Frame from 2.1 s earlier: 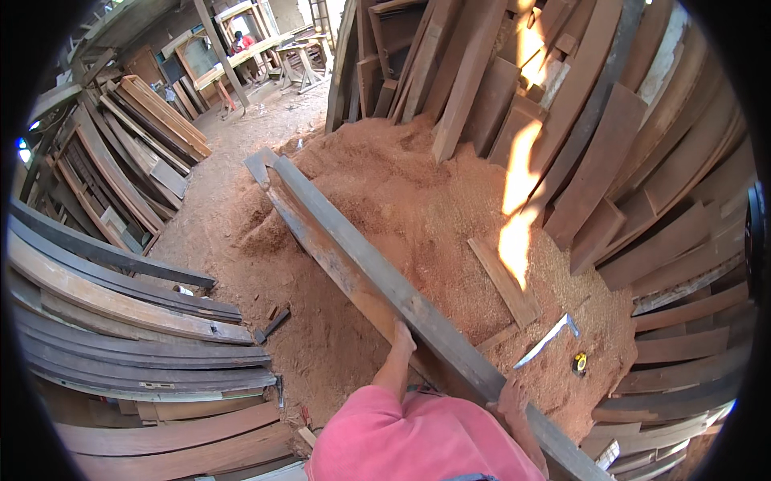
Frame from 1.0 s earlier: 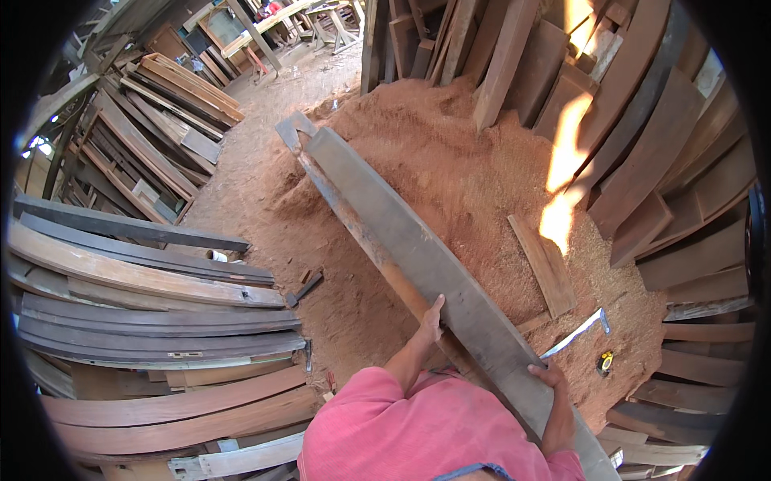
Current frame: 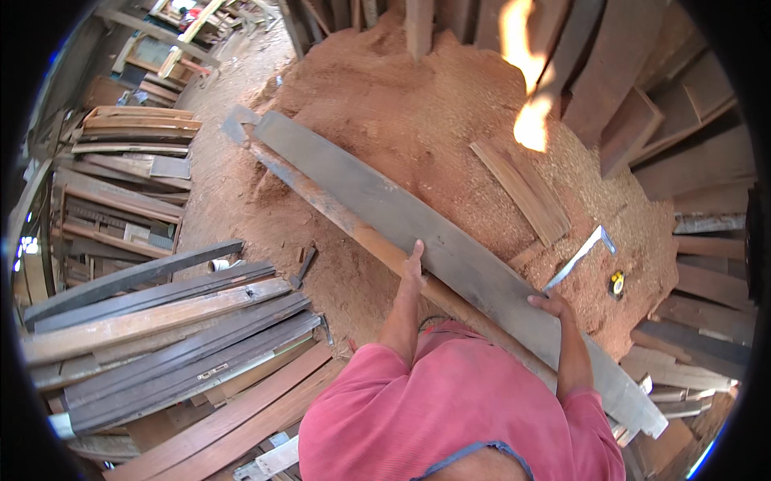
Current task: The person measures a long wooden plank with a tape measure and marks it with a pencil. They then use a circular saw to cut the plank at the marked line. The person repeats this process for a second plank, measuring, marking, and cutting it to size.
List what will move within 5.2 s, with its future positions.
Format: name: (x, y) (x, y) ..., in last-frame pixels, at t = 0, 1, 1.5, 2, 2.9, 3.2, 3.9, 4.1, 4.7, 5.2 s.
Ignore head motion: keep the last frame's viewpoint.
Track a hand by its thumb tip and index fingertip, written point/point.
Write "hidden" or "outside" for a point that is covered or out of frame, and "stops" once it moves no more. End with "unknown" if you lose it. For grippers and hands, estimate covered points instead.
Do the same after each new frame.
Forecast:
long grey wooden plank: (436, 247) (436, 258) (462, 292) (456, 292) (426, 256) (433, 261) (525, 324) (539, 339) (557, 341) (575, 361)
wooden T-shaped saw guide: (522, 192) (522, 192) (522, 192) (522, 192) (562, 182) (577, 200) (650, 329) (623, 385) (600, 410) (606, 404)
left hand: (419, 241)/(425, 245) (419, 259)/(424, 263) (411, 260)/(407, 270) (405, 262)/(403, 275) (416, 260)/(413, 271) (419, 270)/(414, 282) (527, 333)/(548, 306) (519, 366)/(551, 342) (517, 351)/(550, 321) (574, 347)/(590, 325)
right hand: (528, 301)/(541, 291) (523, 320)/(535, 309) (523, 308)/(530, 306) (540, 274)/(542, 281) (588, 236)/(588, 233) (588, 257)/(590, 249) (628, 390)/(628, 377) (601, 423)/(602, 412) (574, 439)/(568, 426) (576, 434)/(575, 423)

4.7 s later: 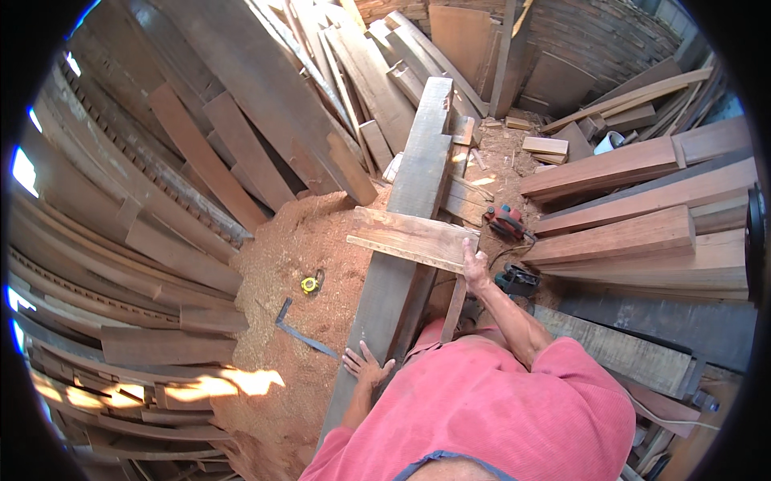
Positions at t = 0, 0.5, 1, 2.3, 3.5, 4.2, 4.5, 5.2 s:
long grey wooden plank: (376, 322) (388, 293) (401, 267) (400, 276) (399, 241) (399, 243) stops
wooden T-shaped saw guide: (414, 238) (424, 210) (407, 200) (407, 218) (402, 181) (401, 182) (404, 175) (403, 171)
flat scrap board with broken end: (466, 200) (466, 200) (466, 200) (478, 190) (478, 175) stops
left hand: (394, 362)/(358, 342) (368, 311)/(344, 304) (396, 241)/(375, 238) (392, 234)/(401, 252) (449, 235)/(444, 201) stops
right hand: (465, 239)/(457, 254) (474, 220)/(466, 227) (454, 211)/(458, 218) (492, 186)/(494, 191) (446, 190)/(453, 207) (446, 193)/(451, 207) (484, 199)/(480, 207) (523, 279)/(522, 288)

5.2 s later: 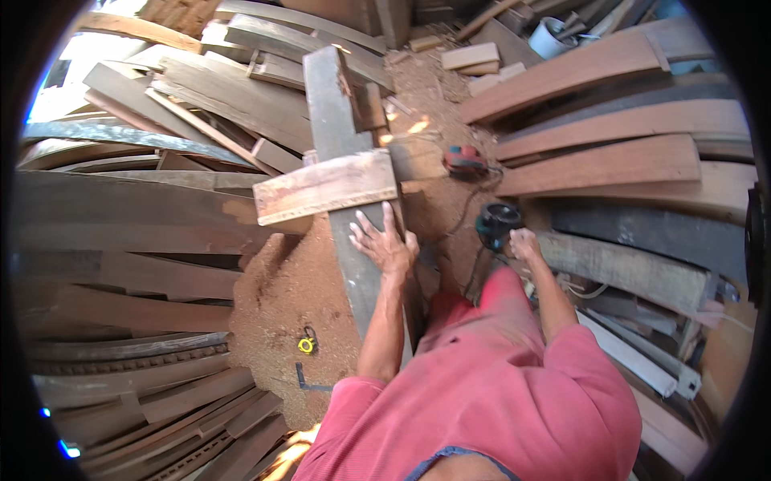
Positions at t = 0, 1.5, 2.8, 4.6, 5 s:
long grey wooden plank: (365, 289) (391, 240) (368, 281) (366, 299) (376, 307)
wooden T-shaped saw guide: (325, 186) (314, 198) (329, 189) stops
teal circular saw: (498, 224) (504, 225) (499, 193) (426, 136) (414, 143)
left hand: (407, 235)/(386, 204) (399, 243)/(363, 219) (412, 237)/(391, 206) (413, 243)/(393, 211) (417, 242)/(382, 223)
right hand: (510, 232)/(511, 241) (488, 238)/(491, 228) (504, 212)/(503, 199) (447, 161)/(435, 146) (439, 163)/(428, 150)

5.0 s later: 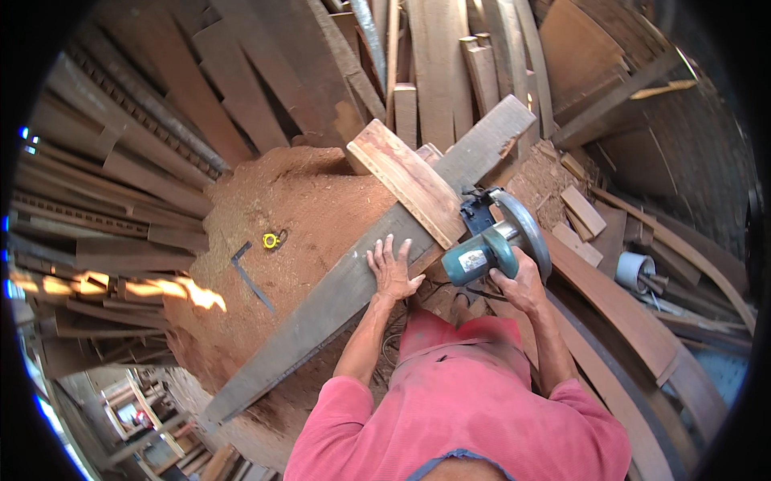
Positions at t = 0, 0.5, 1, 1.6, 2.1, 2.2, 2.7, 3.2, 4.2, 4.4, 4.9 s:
wooden T-shaped saw guide: (407, 180) (407, 180) (405, 177) (404, 175) (401, 171) (400, 170) (398, 166) (398, 164) (390, 159) stops
teal circular saw: (496, 240) (487, 240) (473, 242) (468, 238) (460, 232) (459, 231) (449, 224) (443, 216) (431, 204) (429, 201) (423, 195)
right hand: (494, 272)/(498, 255) (492, 271)/(494, 258) (482, 278)/(482, 265) (479, 274)/(475, 263) (474, 267)/(468, 255) (472, 266)/(466, 253) (465, 257)/(458, 245) (457, 248)/(452, 236) (441, 233)/(434, 219) (439, 230)/(431, 216) (430, 220)/(426, 210)

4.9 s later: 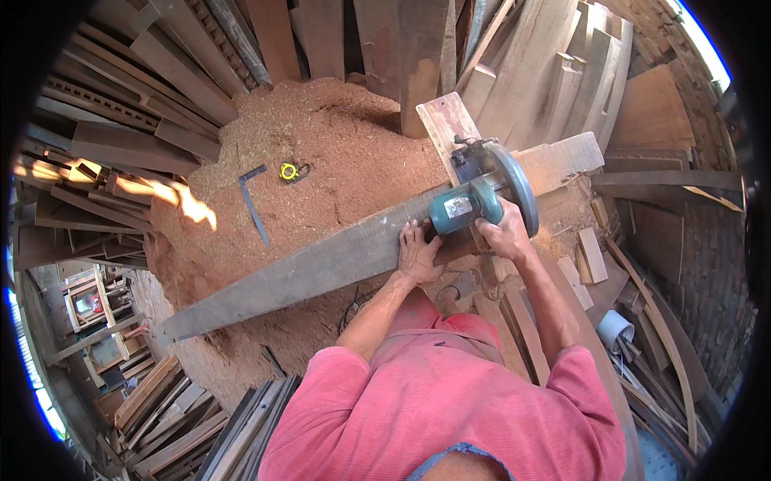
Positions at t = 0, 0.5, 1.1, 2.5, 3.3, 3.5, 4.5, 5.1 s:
wooden T-shaped saw guide: (451, 130) (448, 122) (443, 121) (440, 117) (438, 114) (437, 113) (438, 114) (448, 121)
teal circular saw: (484, 192) (480, 183) (478, 176) (478, 170) (486, 179) (486, 176) (481, 173) (477, 168)
left hand: (444, 264)/(441, 235) (442, 264)/(444, 229) (441, 264)/(442, 230) (439, 262)/(439, 228) (428, 259)/(426, 222) (429, 259)/(426, 223) (433, 260)/(431, 224) (444, 265)/(445, 233)
right hand: (482, 220)/(480, 207) (478, 208)/(476, 194) (472, 204)/(471, 188) (468, 197)/(467, 183) (456, 197)/(461, 189) (456, 195)/(460, 186) (459, 190)/(461, 178) (473, 201)/(472, 180)

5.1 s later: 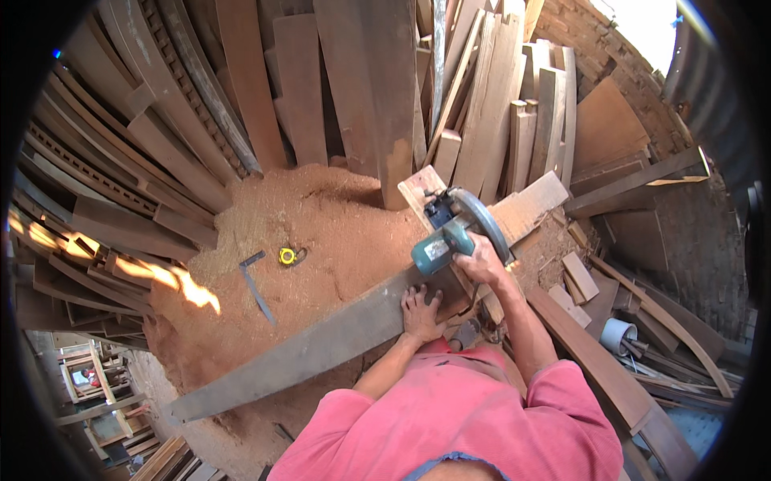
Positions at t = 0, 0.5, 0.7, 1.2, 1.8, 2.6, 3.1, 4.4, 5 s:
long grey wooden plank: (367, 320) (368, 318) (366, 316) (375, 310) (384, 309) (387, 300) (390, 301) (385, 286) (391, 279)
wooden T-shaped saw guide: (424, 192) (422, 193) (419, 191) (423, 193) (425, 196) (446, 236) stops
teal circular saw: (457, 231) (458, 231) (456, 230) (458, 231) (460, 231) (526, 323) (491, 374) (397, 425) (373, 422)
left hand: (443, 322)/(439, 293) (442, 320)/(437, 291) (442, 320)/(437, 291) (444, 321)/(441, 290) (443, 318)/(445, 293) (422, 329)/(438, 301) (415, 324)/(429, 295) (411, 288)/(429, 261) (425, 287)/(440, 262)
right hand: (458, 260)/(455, 242) (454, 257)/(453, 242) (453, 256)/(453, 241) (459, 258)/(459, 243) (461, 262)/(461, 248) (517, 345)/(523, 337) (490, 375)/(495, 368) (398, 417)/(395, 422) (384, 425)/(373, 424)

